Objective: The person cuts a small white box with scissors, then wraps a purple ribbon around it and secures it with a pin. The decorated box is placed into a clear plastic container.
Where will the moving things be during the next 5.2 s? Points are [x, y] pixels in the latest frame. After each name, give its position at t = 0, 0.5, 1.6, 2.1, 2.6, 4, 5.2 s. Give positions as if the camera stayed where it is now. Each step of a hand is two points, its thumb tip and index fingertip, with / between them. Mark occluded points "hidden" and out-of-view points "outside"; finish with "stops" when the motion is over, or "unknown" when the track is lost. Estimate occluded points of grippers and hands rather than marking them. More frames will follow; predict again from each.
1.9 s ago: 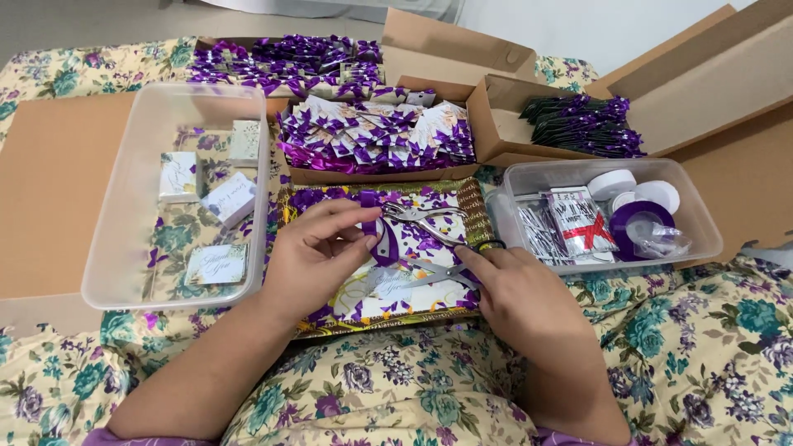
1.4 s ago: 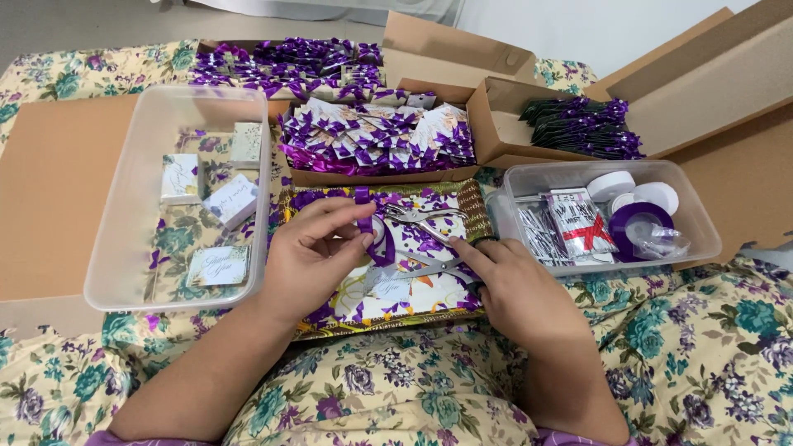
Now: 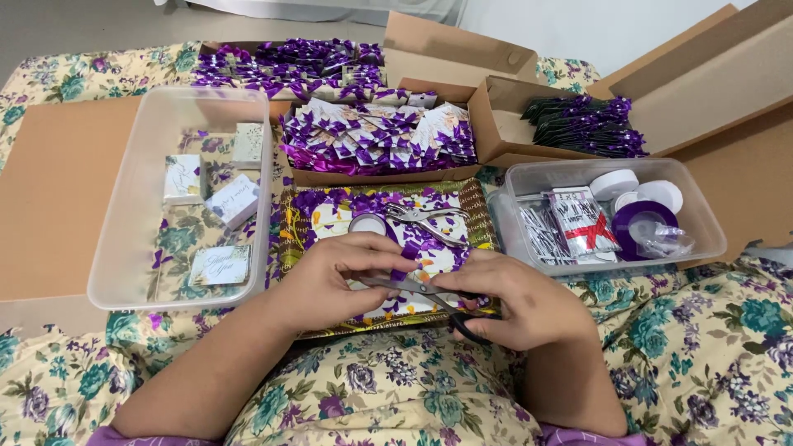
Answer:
black-handled scissors: [436, 296] [435, 295] [445, 245] [449, 232] [456, 231] [421, 268] [429, 253]
small purple ribbon piece: [399, 269] [397, 271] [404, 273] [396, 260] [406, 264] [373, 256] [376, 237]
left hand: [389, 289]/[408, 261] [393, 289]/[412, 262] [395, 268]/[400, 217] [399, 273]/[404, 233] [398, 265]/[409, 257] [380, 266]/[386, 251] [377, 248]/[385, 231]
right hand: [460, 326]/[426, 281] [446, 332]/[421, 281] [403, 292]/[417, 263] [415, 265]/[428, 241] [414, 268]/[426, 243] [412, 295]/[425, 258] [434, 288]/[439, 256]

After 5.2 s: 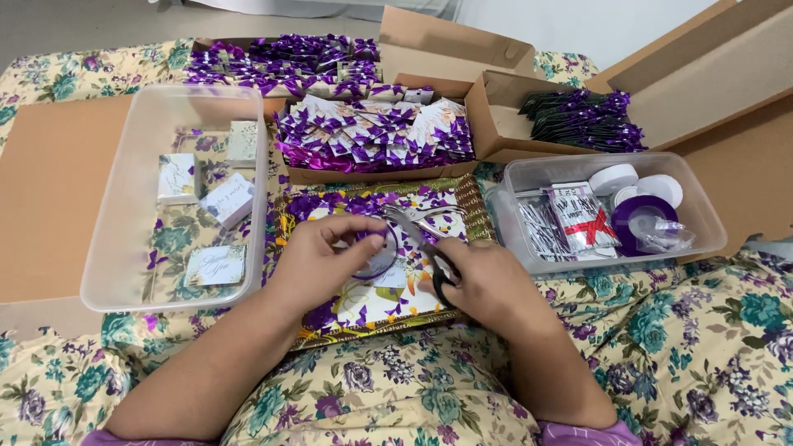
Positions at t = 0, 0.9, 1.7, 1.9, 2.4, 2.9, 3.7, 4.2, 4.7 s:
small purple ribbon piece: [372, 235] [407, 270] [405, 273] [401, 258] stops
left hand: [374, 246]/[382, 228] [396, 277]/[402, 272] [395, 286]/[402, 277] [394, 266]/[396, 254] [395, 277]/[393, 256] [387, 267]/[386, 239] [392, 267]/[393, 242] stops
right hand: [432, 286]/[437, 253] [419, 273]/[410, 263] [416, 283]/[411, 269] [406, 278]/[410, 267] [400, 268]/[406, 250] [405, 266]/[408, 246] [425, 253]/[423, 233] [538, 229]/[535, 220] [542, 219]/[544, 220]

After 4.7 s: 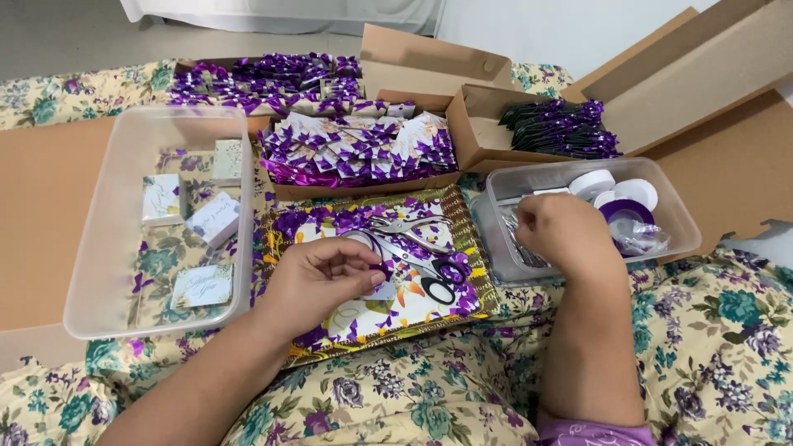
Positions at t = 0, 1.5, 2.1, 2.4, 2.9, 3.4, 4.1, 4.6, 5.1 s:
silver twist tie: [515, 225] [381, 258] hidden hidden hidden [386, 295] [389, 294] [384, 296] [381, 298]
right hand: [523, 228]/[526, 228] [392, 275]/[390, 264] [383, 271]/[374, 250] [383, 272]/[376, 249] [380, 282]/[379, 260] [386, 281]/[381, 266] [394, 273]/[389, 257] [390, 276]/[380, 276] [390, 274]/[377, 277]

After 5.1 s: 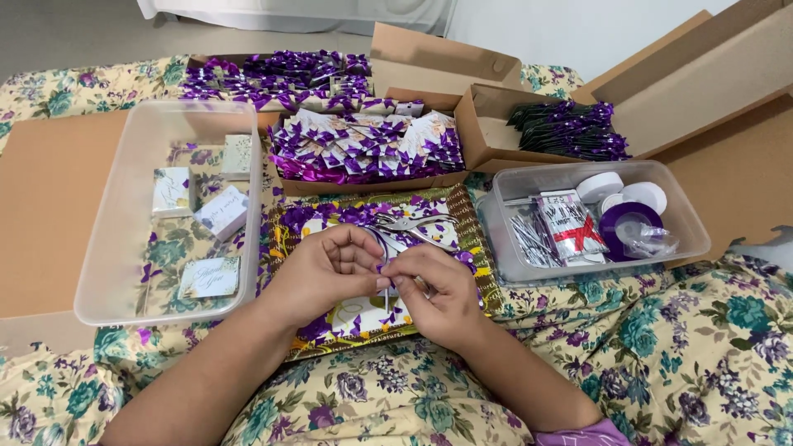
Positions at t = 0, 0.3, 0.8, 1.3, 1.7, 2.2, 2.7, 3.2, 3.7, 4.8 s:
small purple ribbon piece: [382, 268] [373, 257] [373, 257] [374, 258] [373, 258] [372, 255] [369, 253] [372, 255] [370, 253] [370, 244]
silver twist tie: [387, 292] [380, 278] [381, 277] [379, 277] [379, 276] [377, 275] [377, 276] [385, 273] [377, 275] [384, 269]
left hand: [383, 287]/[382, 255] [375, 267]/[370, 234] [374, 267]/[374, 225] [374, 270]/[375, 222] [374, 269]/[375, 221] [373, 264]/[371, 220] [369, 262]/[361, 211] [375, 263]/[371, 213] [369, 260]/[364, 211] [362, 246]/[361, 203]
right hand: [396, 268]/[383, 271] [386, 292]/[382, 284] [384, 287]/[383, 285] [386, 283]/[384, 287] [385, 280]/[381, 280] [382, 281]/[381, 282] [382, 292]/[376, 287] [390, 292]/[388, 287] [380, 291]/[376, 290] [390, 290]/[385, 286]

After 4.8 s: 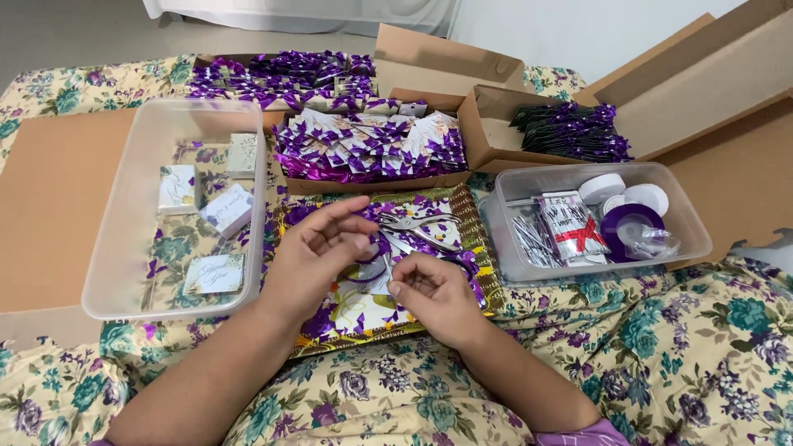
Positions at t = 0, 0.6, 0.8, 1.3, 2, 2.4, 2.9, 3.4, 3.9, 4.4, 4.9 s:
small purple ribbon piece: [374, 242] [392, 260] [392, 263] [395, 263] [391, 259] [390, 257] [379, 257] [382, 249] [396, 262] [401, 266] [400, 268]
silver twist tie: [388, 266] [394, 251] hidden hidden hidden hidden [378, 271] [395, 260] hidden hidden hidden
left hand: [366, 244]/[365, 201] [390, 269]/[392, 238] [392, 271]/[396, 250] [389, 266]/[392, 259] [386, 272]/[386, 256] [384, 259]/[388, 251] [378, 248]/[382, 245] [379, 254]/[378, 236] [393, 282]/[399, 271] stops
right hand: [393, 288]/[388, 284] [404, 262]/[399, 255] [404, 261]/[401, 256] [400, 266]/[399, 261] [399, 263]/[398, 259] [392, 264]/[395, 253] [374, 282]/[378, 275] [406, 267]/[400, 258] [399, 273]/[395, 266] [413, 263]/[401, 252] [411, 267]/[398, 263]

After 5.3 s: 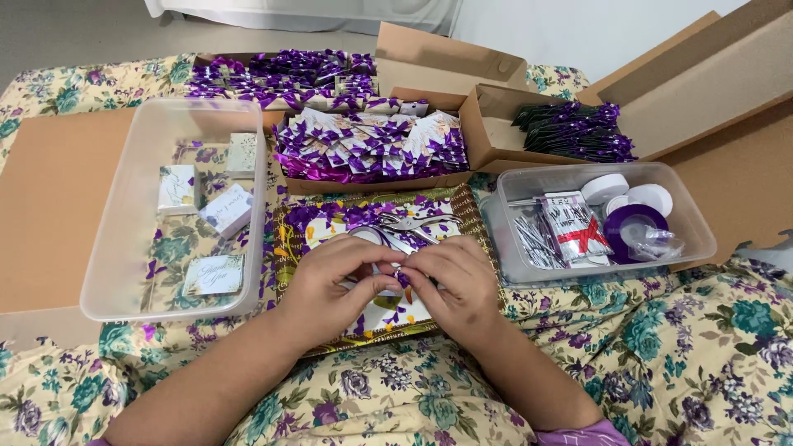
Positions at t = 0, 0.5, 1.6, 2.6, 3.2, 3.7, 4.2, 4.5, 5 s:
silver twist tie: hidden hidden hidden hidden [401, 283] [401, 272] [401, 261] [402, 267] hidden
left hand: [401, 275]/[402, 255] [394, 267]/[402, 257] [390, 263]/[392, 256] [389, 272]/[393, 263] [389, 276]/[392, 247] [393, 275]/[398, 249] [388, 265]/[390, 261] [389, 267]/[392, 260] [405, 293]/[413, 289]
right hand: [407, 268]/[401, 260] [408, 269]/[402, 263] [393, 281]/[396, 274] [404, 271]/[402, 252] [405, 265]/[403, 256] [408, 273]/[425, 244] [405, 270]/[400, 262] [405, 272]/[402, 264] [406, 287]/[403, 273]

